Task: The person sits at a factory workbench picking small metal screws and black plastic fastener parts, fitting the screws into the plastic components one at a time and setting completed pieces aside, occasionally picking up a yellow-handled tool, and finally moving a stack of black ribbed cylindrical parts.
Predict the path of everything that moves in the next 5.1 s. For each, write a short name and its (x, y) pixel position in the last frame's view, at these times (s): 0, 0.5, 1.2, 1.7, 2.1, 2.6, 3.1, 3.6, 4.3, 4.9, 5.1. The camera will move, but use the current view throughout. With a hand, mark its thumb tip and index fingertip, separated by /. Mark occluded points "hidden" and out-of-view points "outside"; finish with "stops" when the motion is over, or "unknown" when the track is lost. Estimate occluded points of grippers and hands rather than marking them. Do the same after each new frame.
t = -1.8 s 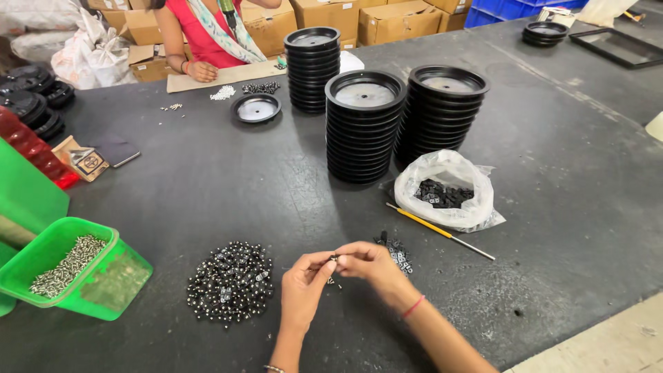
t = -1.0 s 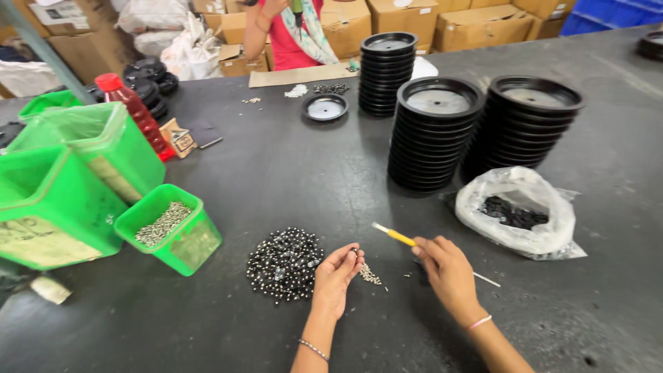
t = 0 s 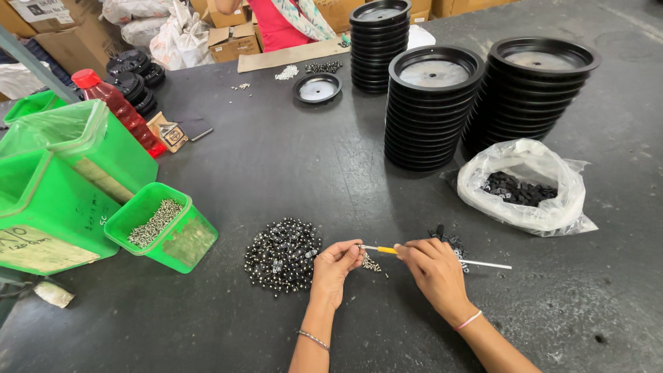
yellow-handled screwdriver: (423, 256) (425, 258) (431, 260) (431, 253) (505, 234) stops
left hand: (357, 247)/(360, 241) (361, 251)/(364, 246) (367, 256)/(369, 251) (366, 249)/(367, 244) (293, 242)/(284, 226) (340, 240)/(337, 227) (374, 253)/(376, 249) (364, 249)/(364, 241) (374, 257)/(374, 251) (382, 256)/(383, 251) (377, 250)/(377, 245)
right hand: (401, 259)/(398, 248) (406, 261)/(399, 253) (408, 264)/(404, 255) (413, 255)/(407, 251) (477, 219)/(475, 206) (426, 249)/(430, 243) (377, 257)/(378, 245) (382, 273)/(381, 266) (384, 258)/(387, 251) (390, 253)/(389, 249) (392, 257)/(393, 248)

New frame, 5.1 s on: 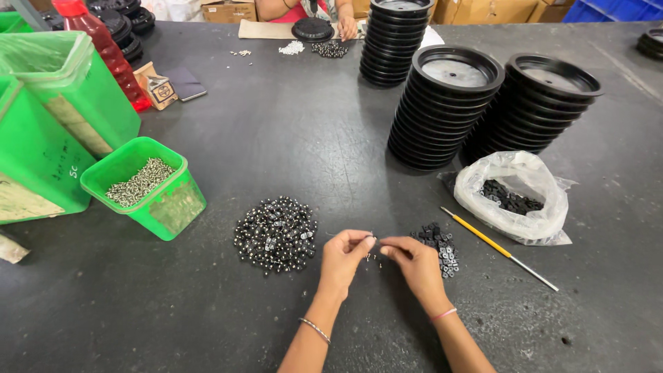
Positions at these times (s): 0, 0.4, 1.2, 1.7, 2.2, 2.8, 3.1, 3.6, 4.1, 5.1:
small black plastic fastener: hidden hidden hidden hidden hidden hidden (372, 244) (351, 238) (351, 238) (358, 241)
left hand: (371, 241)/(371, 237) (362, 234)/(362, 231) (375, 248)/(374, 243) (375, 248)/(376, 244) (315, 230)/(314, 224) (353, 238)/(350, 230) (374, 249)/(370, 240) (351, 242)/(349, 234) (350, 242)/(349, 233) (356, 246)/(356, 237)
right hand: (385, 250)/(386, 241) (375, 262)/(375, 256) (385, 249)/(385, 243) (386, 252)/(386, 243) (427, 232)/(427, 224) (415, 235)/(414, 231) (381, 246)/(379, 239) (375, 258)/(373, 251) stops

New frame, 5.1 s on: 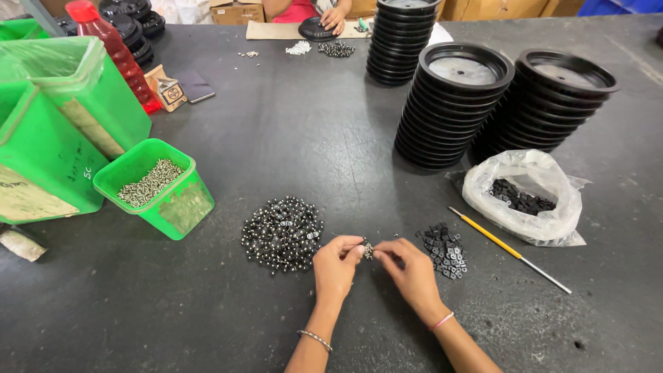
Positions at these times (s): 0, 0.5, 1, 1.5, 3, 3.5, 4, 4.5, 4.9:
small black plastic fastener: (364, 242) (374, 246) (374, 249) (338, 224) (369, 242) (369, 247) hidden hidden hidden
left hand: (362, 247)/(361, 238) (373, 251)/(370, 244) (370, 251)/(372, 247) (336, 228)/(336, 226) (366, 248)/(366, 242) (365, 249)/(365, 247) (299, 228)/(295, 217) (354, 240)/(353, 230) (363, 243)/(360, 237)
right hand: (379, 256)/(379, 251) (383, 251)/(384, 245) (382, 254)/(379, 247) (375, 235)/(370, 228) (377, 246)/(376, 240) (375, 248)/(373, 243) (442, 232)/(442, 225) (415, 236)/(415, 230) (382, 245)/(380, 236)

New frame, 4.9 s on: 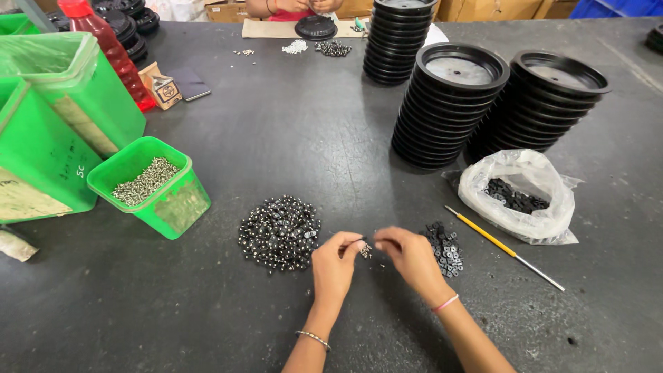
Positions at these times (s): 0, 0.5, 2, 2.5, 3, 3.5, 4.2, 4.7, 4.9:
small black plastic fastener: (364, 239) (358, 238) (349, 227) (357, 234) (368, 239) (369, 241) (372, 245) hidden hidden
left hand: (360, 242)/(358, 237) (357, 242)/(354, 235) (349, 232)/(349, 229) (358, 239)/(359, 232) (364, 244)/(361, 239) (367, 246)/(365, 241) (368, 249)/(367, 244) (317, 229)/(316, 222) (292, 228)/(286, 217)
right hand: (379, 244)/(378, 236) (373, 257)/(374, 249) (383, 244)/(380, 236) (382, 243)/(382, 239) (378, 243)/(375, 236) (377, 245)/(375, 240) (378, 248)/(375, 240) (422, 222)/(422, 214) (432, 240)/(432, 234)

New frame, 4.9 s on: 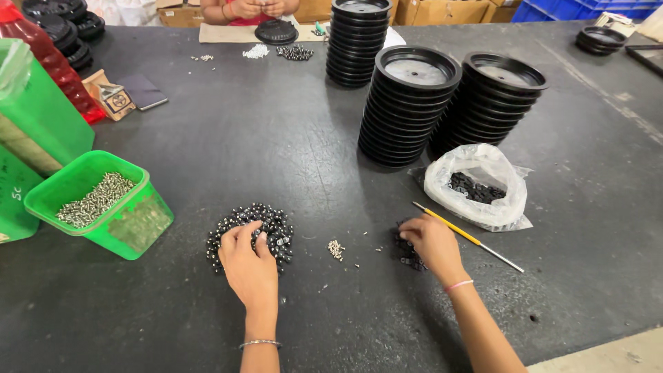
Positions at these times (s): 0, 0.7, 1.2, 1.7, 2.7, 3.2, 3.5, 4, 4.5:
small black plastic fastener: hidden (331, 235) (326, 235) (337, 239) (311, 227) (324, 231) (335, 236) (339, 239) (342, 243)
left hand: (265, 236)/(258, 225) (328, 239)/(328, 233) (326, 241)/(325, 232) (335, 244)/(333, 238) (312, 230)/(311, 228) (325, 238)/(324, 230) (333, 242)/(330, 236) (338, 245)/(337, 239) (339, 247)/(339, 241)
right hand: (404, 235)/(404, 230) (345, 240)/(339, 230) (347, 248)/(346, 242) (344, 244)/(346, 237) (346, 240)/(342, 233) (346, 237)/(343, 231) (349, 238)/(347, 234) stops

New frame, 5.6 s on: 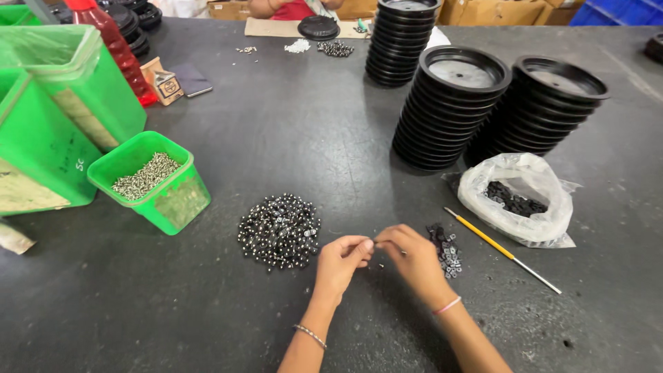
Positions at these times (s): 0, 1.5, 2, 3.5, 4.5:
small black plastic fastener: (374, 242) (363, 242) (343, 225) (370, 239) (372, 242)
left hand: (367, 244)/(370, 243) (359, 245)/(360, 240) (343, 229)/(343, 226) (367, 246)/(366, 240) (370, 246)/(369, 242)
right hand: (383, 245)/(382, 239) (371, 244)/(367, 238) (370, 250)/(368, 243) (376, 241)/(375, 239) (378, 242)/(374, 237)

